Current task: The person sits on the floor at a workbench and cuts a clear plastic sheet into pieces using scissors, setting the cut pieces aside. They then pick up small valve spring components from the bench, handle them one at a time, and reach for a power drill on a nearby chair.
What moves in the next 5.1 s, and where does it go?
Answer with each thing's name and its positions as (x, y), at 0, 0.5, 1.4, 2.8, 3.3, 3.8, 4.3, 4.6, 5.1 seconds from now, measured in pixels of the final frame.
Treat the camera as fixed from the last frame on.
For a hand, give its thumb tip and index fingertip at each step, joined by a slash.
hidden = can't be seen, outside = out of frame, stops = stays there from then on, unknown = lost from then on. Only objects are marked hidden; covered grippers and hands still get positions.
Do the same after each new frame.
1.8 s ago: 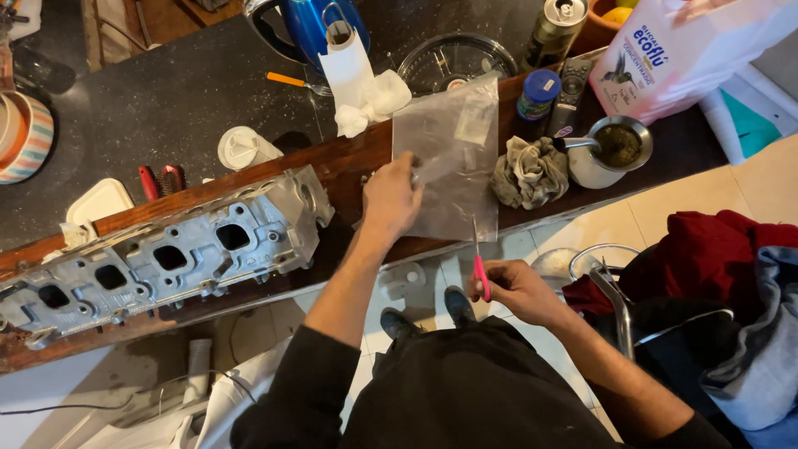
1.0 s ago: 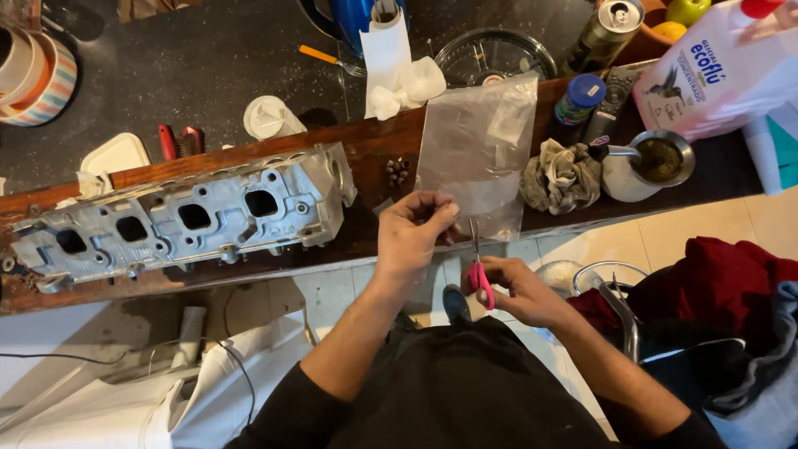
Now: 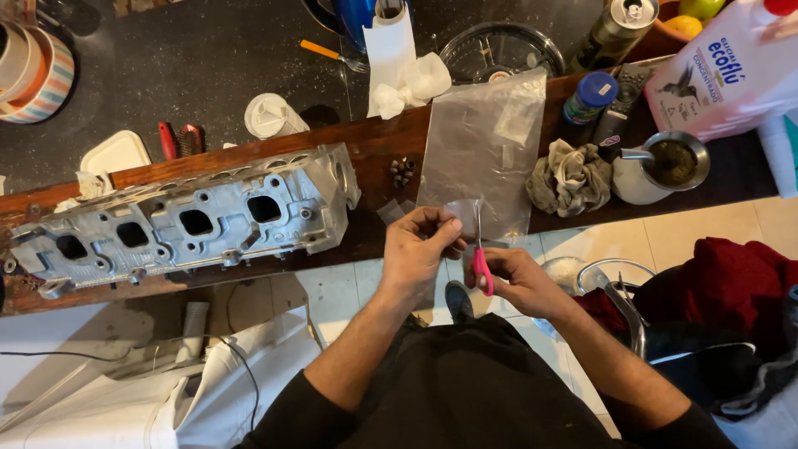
pink-handled scissors: (480, 256) (465, 249) (462, 249) (441, 261) (432, 257) (423, 250) (436, 255) (480, 232) (503, 232)
clear plastic strip: (466, 216) (447, 218) (468, 212) (433, 220) (423, 222) (401, 220) (396, 207) stops
left hand: (459, 222)/(454, 221) (445, 226)/(439, 228) (404, 229)/(385, 236) (411, 229)/(409, 230) (404, 232)/(401, 231) (399, 232)/(398, 232) (392, 226)/(365, 220) (444, 246)/(430, 210) (441, 248)/(435, 216)
right hand: (473, 280)/(473, 286) (461, 274)/(465, 283) (457, 268)/(464, 280) (438, 286)/(449, 294) (427, 280)/(441, 292) (418, 270)/(434, 286) (428, 275)/(442, 289) (466, 253)/(465, 263) (490, 250)/(482, 264)

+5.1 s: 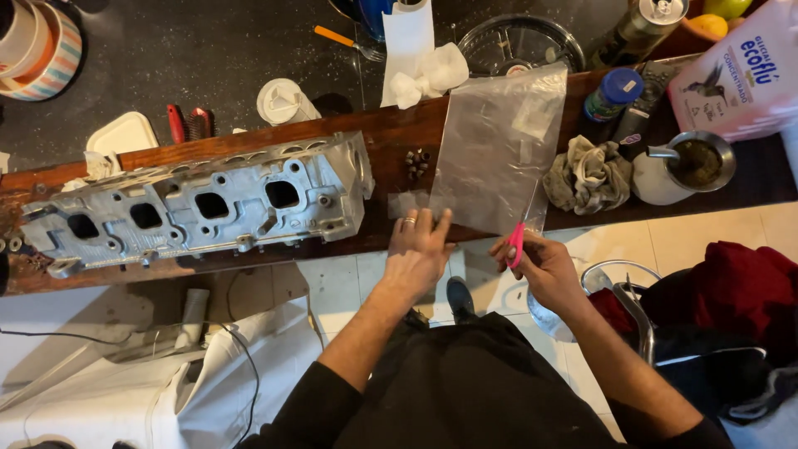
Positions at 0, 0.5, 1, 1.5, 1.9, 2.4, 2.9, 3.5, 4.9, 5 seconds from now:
pink-handled scissors: (520, 229) (551, 236) (574, 249) (542, 229) (546, 227) (578, 237) (563, 289) (595, 261) (584, 234) (581, 236)
small clear plastic square: (443, 207) (443, 207) (443, 207) (472, 196) (432, 213) (418, 200) (418, 200) (418, 200) hidden hidden
left hand: (454, 243)/(449, 211) (425, 224)/(428, 214) (474, 244)/(479, 209) (492, 231)/(492, 204) (432, 225)/(437, 213) (460, 246)/(459, 214) (512, 249)/(504, 264) (525, 220)/(532, 230) (526, 211)/(516, 210) (528, 187)/(529, 173)
right hand: (506, 248)/(497, 261) (533, 252)/(522, 263) (558, 258)/(549, 267) (528, 239)/(536, 239) (529, 237)/(534, 238) (548, 248)/(553, 249) (548, 309)/(541, 313) (579, 285)/(572, 288) (571, 253)/(549, 263) (564, 254)/(544, 264)

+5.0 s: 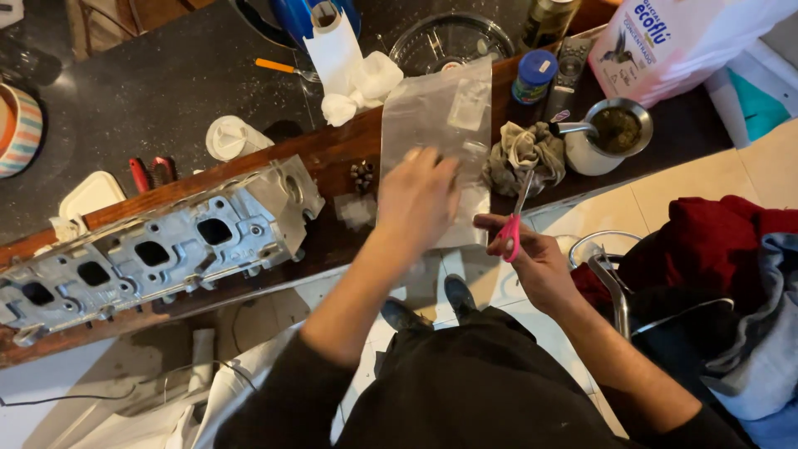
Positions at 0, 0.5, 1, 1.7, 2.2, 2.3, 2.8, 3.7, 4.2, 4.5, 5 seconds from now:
pink-handled scissors: (515, 221) (520, 219) (486, 203) (473, 245) (484, 249) (501, 222) (451, 232) (489, 151) (484, 279) (463, 273) (452, 268)
large clear plastic sheet: (435, 147) (437, 155) (428, 137) (449, 119) (426, 140) (425, 142) (432, 127) (428, 146) (411, 153) (409, 161) (402, 163)
left hand: (456, 182)/(453, 169) (391, 117)/(393, 124) (423, 237)/(412, 193) (394, 215)/(411, 227) (423, 215)/(419, 218) (416, 208)/(414, 207) (411, 177)/(405, 180) (412, 211)/(408, 211) (406, 244)/(404, 248) (406, 256)/(410, 267) (403, 260)/(408, 272)
right hand: (500, 242)/(488, 254) (510, 238)/(498, 255) (467, 231)/(464, 228) (446, 275)/(449, 264) (459, 274)/(453, 261) (494, 238)/(472, 214) (442, 231)/(440, 241) (480, 162)/(469, 184) (496, 293)/(501, 309) (472, 284)/(486, 296) (462, 282)/(477, 290)

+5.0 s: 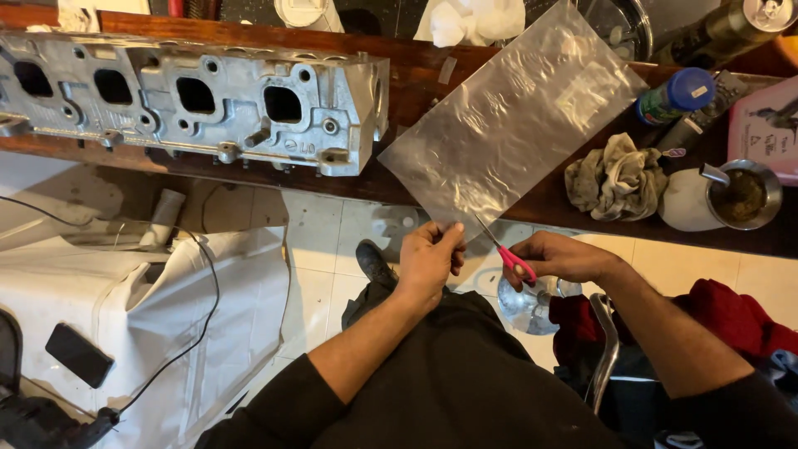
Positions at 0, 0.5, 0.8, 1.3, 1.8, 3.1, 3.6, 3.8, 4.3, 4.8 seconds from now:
pink-handled scissors: (505, 253) (502, 247) (503, 244) (503, 240) (499, 238) (452, 277) (454, 264) (458, 261) (462, 259) (466, 256)
large clear plastic sheet: (511, 122) (509, 115) (509, 115) (507, 113) (512, 119) (531, 131) (525, 130) (528, 131) (536, 131) (541, 128)
left hand: (460, 225)/(460, 240) (464, 225)/(461, 243) (468, 228)/(464, 245) (456, 206)/(450, 218) (463, 211)/(458, 218) (472, 229)/(464, 229) (467, 226)/(461, 227) (468, 230)/(461, 231) stops
right hand: (513, 272)/(520, 285) (509, 267)/(524, 278) (509, 262)/(522, 277) (509, 257)/(527, 270) (505, 253)/(525, 267) (433, 292)/(431, 304) (435, 273)/(429, 287) (441, 269)/(433, 286) (444, 268)/(435, 283) (447, 265)/(436, 285)

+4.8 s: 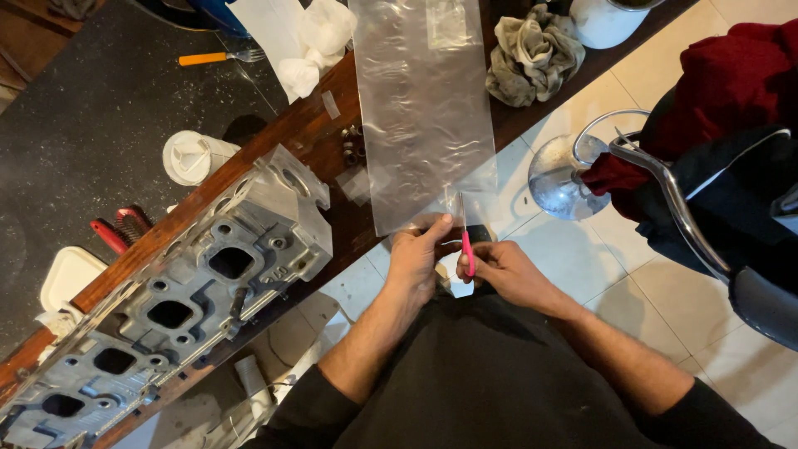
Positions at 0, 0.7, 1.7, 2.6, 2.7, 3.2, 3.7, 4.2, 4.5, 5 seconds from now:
pink-handled scissors: (465, 238) (463, 241) (516, 248) (641, 134) (638, 128) (540, 137) (507, 137) (525, 193) (504, 253) (482, 217)
large clear plastic sheet: (424, 110) (424, 113) (418, 109) (440, 64) stops
clear plastic strip: hidden hidden hidden (564, 168) (553, 166) (490, 168) (476, 192) (458, 175) (464, 167) (457, 163)
left hand: (451, 217)/(449, 221) (458, 214)/(458, 229) (431, 205)/(444, 206) (505, 156)/(537, 169) (549, 193)/(559, 216) (486, 176)/(478, 185) (476, 201)/(461, 208) (443, 183)/(431, 186) (453, 177)/(435, 176) (444, 173)/(429, 178)
right hand: (457, 258)/(463, 279) (456, 261)/(463, 279) (505, 275)/(491, 272) (611, 151)/(594, 180) (608, 148)/(591, 174) (521, 163)/(516, 172) (495, 163)/(492, 175) (511, 235)/(510, 232) (505, 282)/(502, 285) (483, 248)/(487, 251)

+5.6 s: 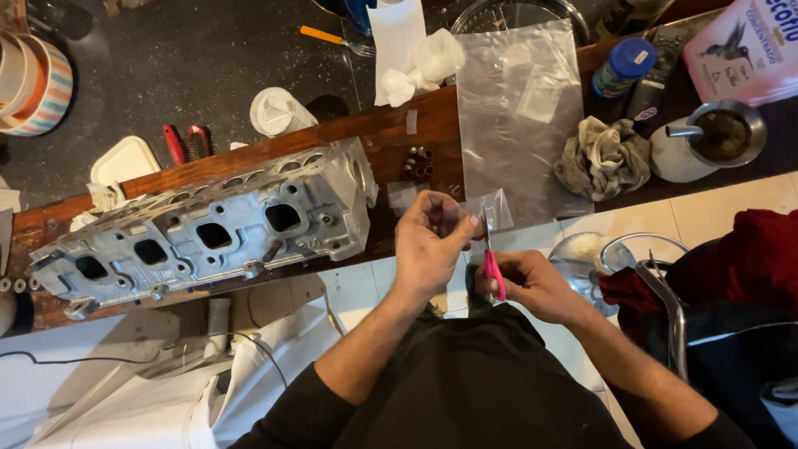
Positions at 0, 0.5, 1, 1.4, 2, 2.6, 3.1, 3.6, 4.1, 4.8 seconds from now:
pink-handled scissors: (490, 258) (480, 253) (470, 242) (487, 230) (503, 265) (528, 234) (431, 200) (433, 198) (431, 198) (490, 190)
clear plastic strip: (486, 212) (472, 214) (446, 215) (433, 217) (437, 208) (423, 207) (421, 217) (420, 221) (418, 220) (419, 212)
left hand: (471, 218)/(455, 214) (459, 217)/(442, 210) (451, 218)/(435, 209) (421, 229)/(412, 233) (433, 202)/(432, 197) (435, 243)/(434, 240) (436, 251)/(434, 242) (427, 255)/(427, 250) (418, 257)/(421, 252) (415, 266)/(423, 257)
right hand: (483, 282)/(488, 291) (473, 277)/(484, 288) (468, 263)/(480, 276) (475, 253)/(475, 263) (493, 286)/(493, 294) (513, 255)/(510, 266) (425, 230)/(428, 230) (435, 224)/(432, 225) (432, 220)/(428, 220) (474, 214)/(474, 220)

